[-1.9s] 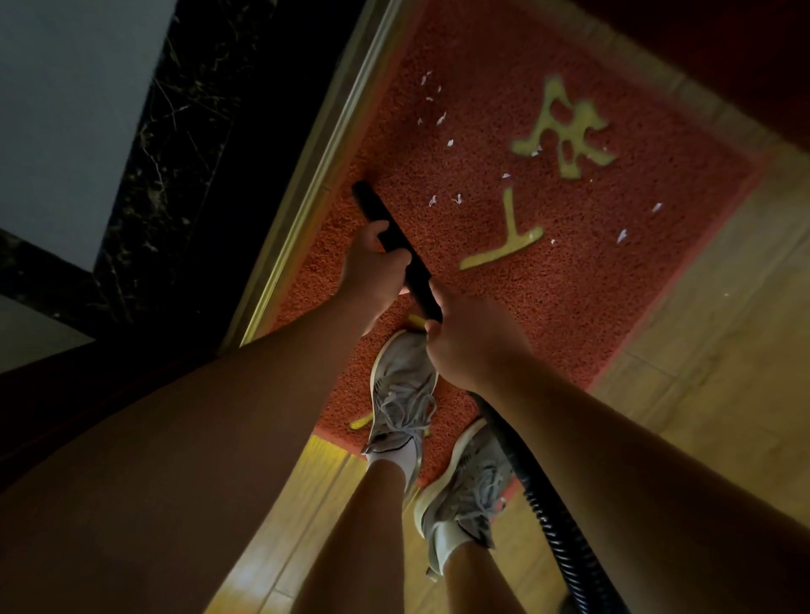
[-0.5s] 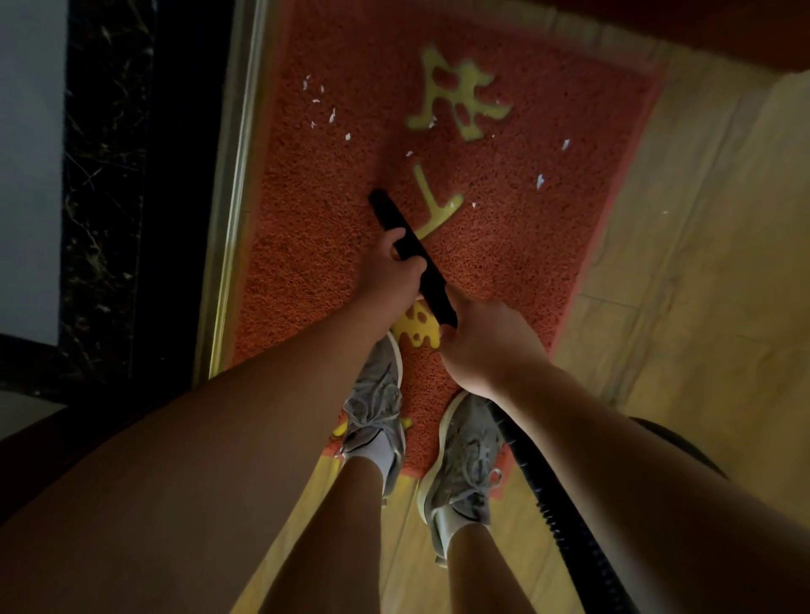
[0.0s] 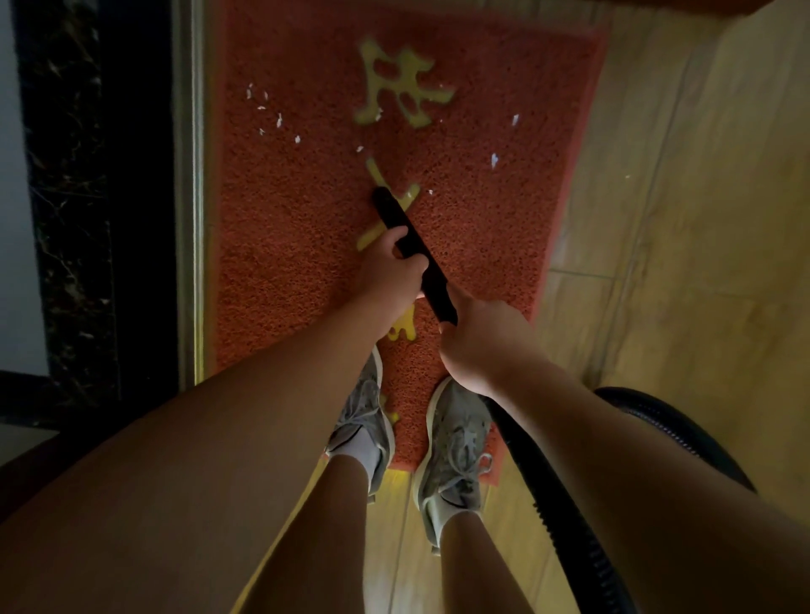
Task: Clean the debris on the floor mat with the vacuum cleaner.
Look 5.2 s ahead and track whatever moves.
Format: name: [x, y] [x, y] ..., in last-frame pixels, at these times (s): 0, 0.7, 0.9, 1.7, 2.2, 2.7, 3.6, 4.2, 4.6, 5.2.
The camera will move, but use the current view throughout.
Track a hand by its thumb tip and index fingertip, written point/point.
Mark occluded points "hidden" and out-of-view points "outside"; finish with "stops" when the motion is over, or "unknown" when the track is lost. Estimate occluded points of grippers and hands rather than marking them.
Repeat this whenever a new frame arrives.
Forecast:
black vacuum wand with hose: [434, 286] [481, 294] [495, 297] [543, 273] [555, 241] [553, 228] [489, 222] [474, 199] [467, 198] [434, 206]
left hand: [420, 261]/[408, 228] [467, 265]/[454, 232] [481, 268]/[469, 235] [536, 244]/[535, 213] [547, 211]/[547, 182] [546, 199]/[545, 168] [477, 194]/[472, 162] [464, 166]/[457, 138] [453, 169]/[446, 140] [418, 179]/[411, 150]
right hand: [450, 316]/[438, 269] [497, 325]/[493, 285] [509, 327]/[508, 288] [558, 304]/[558, 259] [571, 269]/[569, 230] [567, 256]/[569, 217] [503, 247]/[501, 199] [486, 219]/[485, 175] [479, 218]/[476, 174] [445, 229]/[436, 176]

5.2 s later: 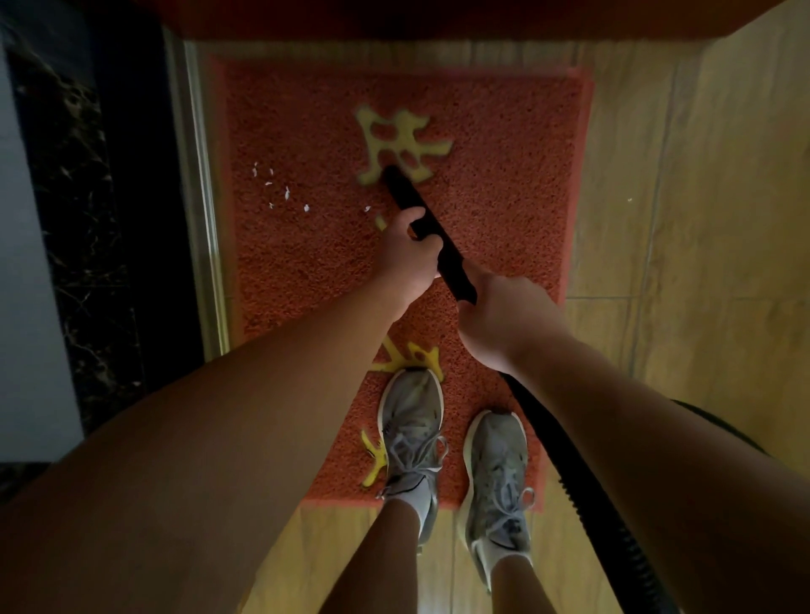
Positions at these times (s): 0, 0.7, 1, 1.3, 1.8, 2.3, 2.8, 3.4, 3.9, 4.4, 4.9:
black vacuum wand with hose: [453, 268] [448, 298] [442, 304] [436, 303] [403, 299] [377, 282] [355, 272] [336, 268] [323, 250] [338, 245] [377, 228]
left hand: [433, 242]/[421, 212] [426, 271]/[414, 245] [420, 277]/[406, 250] [413, 279]/[396, 252] [380, 275]/[363, 249] [353, 263]/[337, 237] [334, 254]/[320, 228] [317, 252]/[302, 228] [303, 235]/[288, 209] [317, 229]/[301, 204] [358, 207]/[344, 181]
right hand: [471, 296]/[454, 243] [463, 326]/[446, 274] [466, 334]/[438, 277] [460, 330]/[433, 279] [422, 327]/[399, 279] [391, 310]/[371, 265] [371, 299]/[353, 260] [344, 292]/[330, 248] [333, 274]/[319, 233] [346, 270]/[333, 226] [388, 253]/[370, 207]

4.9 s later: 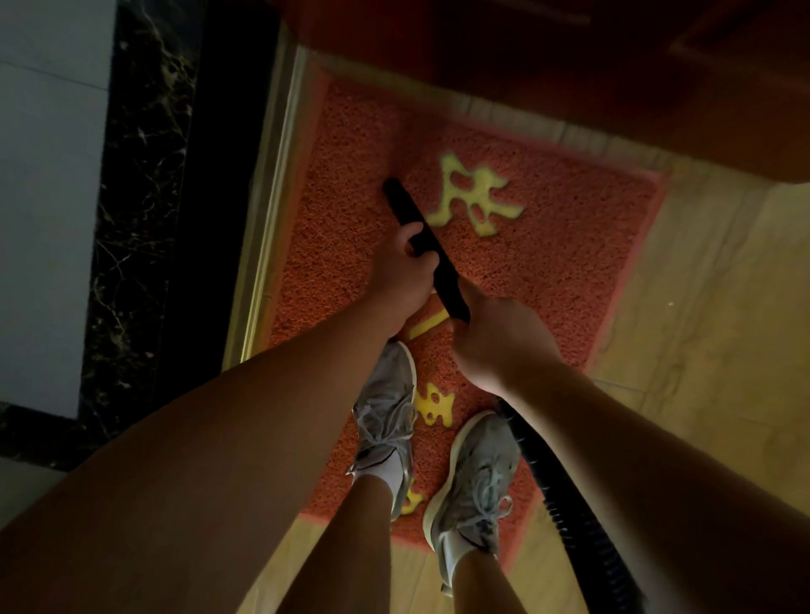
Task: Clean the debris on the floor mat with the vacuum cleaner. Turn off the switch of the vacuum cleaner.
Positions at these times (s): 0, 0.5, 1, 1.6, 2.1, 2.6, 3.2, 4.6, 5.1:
black vacuum wand with hose: [447, 282] [493, 303] [517, 347] [535, 408] [560, 504] outside outside outside outside
left hand: [430, 255]/[421, 224] [479, 273]/[468, 242] [500, 312]/[489, 278] [515, 362]/[502, 321] [519, 497]/[493, 436] outside outside outside outside
right hand: [459, 316]/[449, 264] [507, 335]/[497, 284] [536, 381]/[529, 324] [551, 456]/[558, 391] [562, 540]/[583, 469] outside/[580, 559] outside outside outside

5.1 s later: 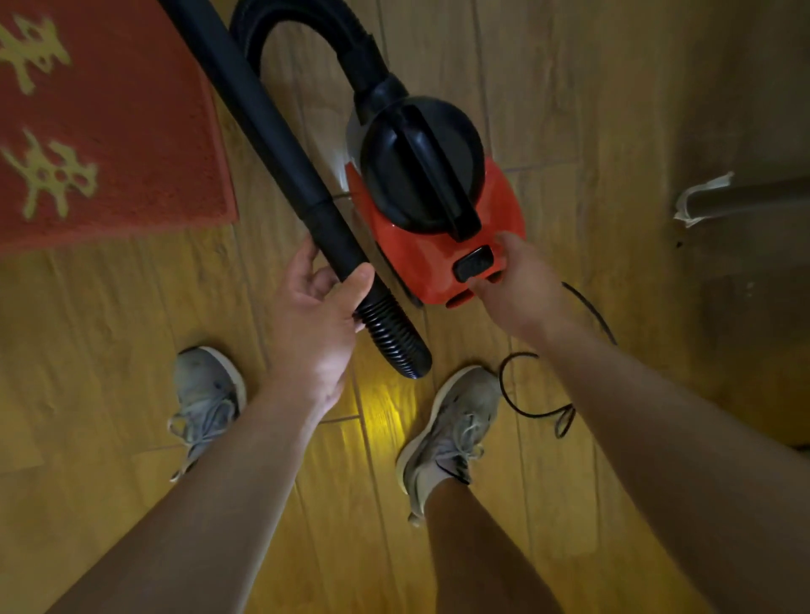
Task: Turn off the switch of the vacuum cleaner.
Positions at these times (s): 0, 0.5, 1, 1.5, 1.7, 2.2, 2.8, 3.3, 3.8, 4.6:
black vacuum wand with hose: [275, 142] [368, 172] [360, 158] [337, 133] [273, 104] outside [260, 42] [271, 43] hidden hidden
left hand: [368, 272]/[334, 229] [394, 267]/[353, 229] [395, 271]/[355, 234] [384, 265]/[346, 231] [370, 262]/[336, 226] [326, 226]/[317, 208] [317, 211]/[322, 210] [321, 208]/[313, 207] [319, 215]/[279, 192] [341, 113]/[301, 41]
right hand: [470, 281]/[482, 251] [473, 261]/[492, 224] [474, 259]/[491, 225] [475, 256]/[492, 221] [475, 258]/[493, 220] [467, 263]/[492, 223] [467, 262]/[492, 226] [467, 263]/[492, 224] [472, 259]/[505, 218] [610, 168]/[610, 143]

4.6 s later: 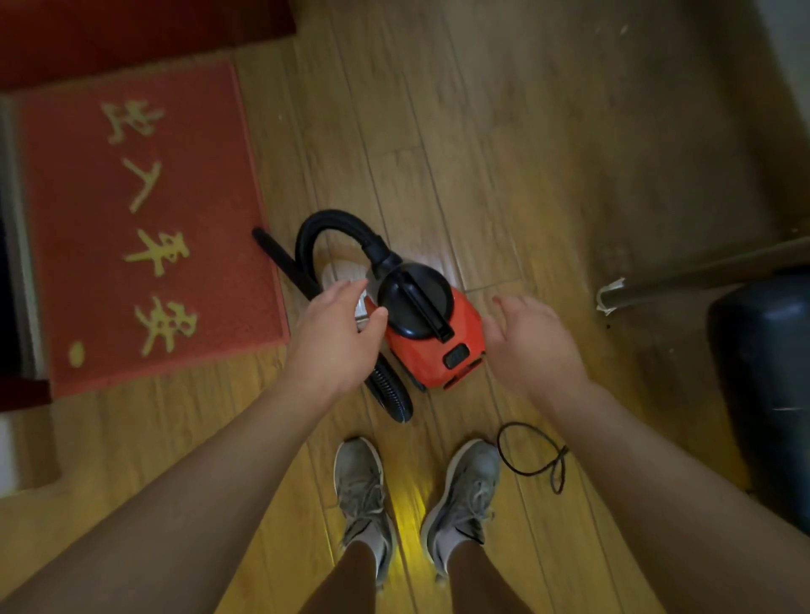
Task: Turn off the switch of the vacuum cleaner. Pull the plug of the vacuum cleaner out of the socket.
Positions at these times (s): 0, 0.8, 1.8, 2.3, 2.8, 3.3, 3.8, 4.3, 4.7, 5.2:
left hand: [383, 306]/[362, 276] [363, 18]/outside unknown
right hand: [488, 313]/[494, 299] outside/[730, 86] unknown

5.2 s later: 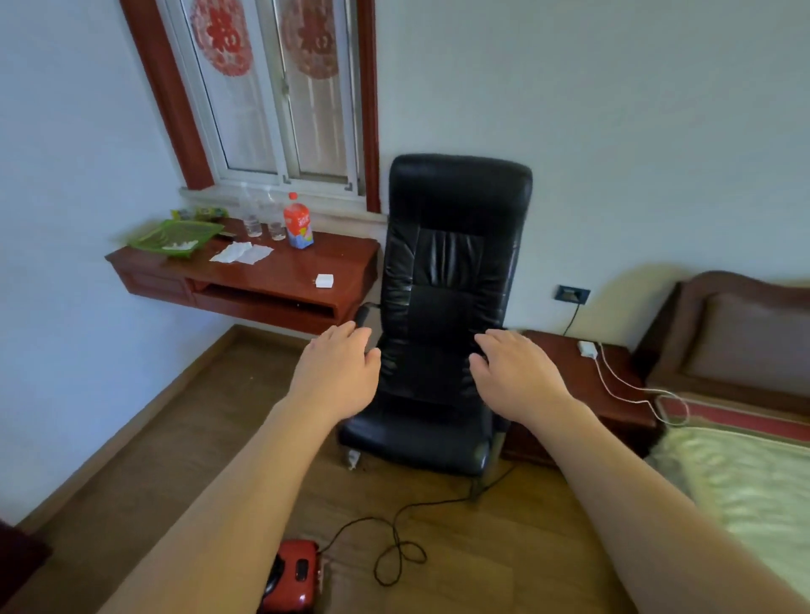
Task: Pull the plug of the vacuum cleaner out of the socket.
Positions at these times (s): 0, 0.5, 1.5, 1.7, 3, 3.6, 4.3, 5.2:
left hand: [376, 344]/[370, 324] [571, 362]/[557, 340] [599, 307]/[593, 299] [615, 299]/[607, 295] [593, 260]/[584, 264] [581, 287]/[571, 282] [563, 301]/[561, 291] [558, 301]/[562, 290]
right hand: [474, 350]/[478, 344] [686, 395]/[680, 386] [694, 336]/[693, 337] [707, 330]/[701, 337] [648, 263]/[647, 272] [607, 280]/[605, 287] [581, 296]/[578, 303] [579, 300]/[577, 304]

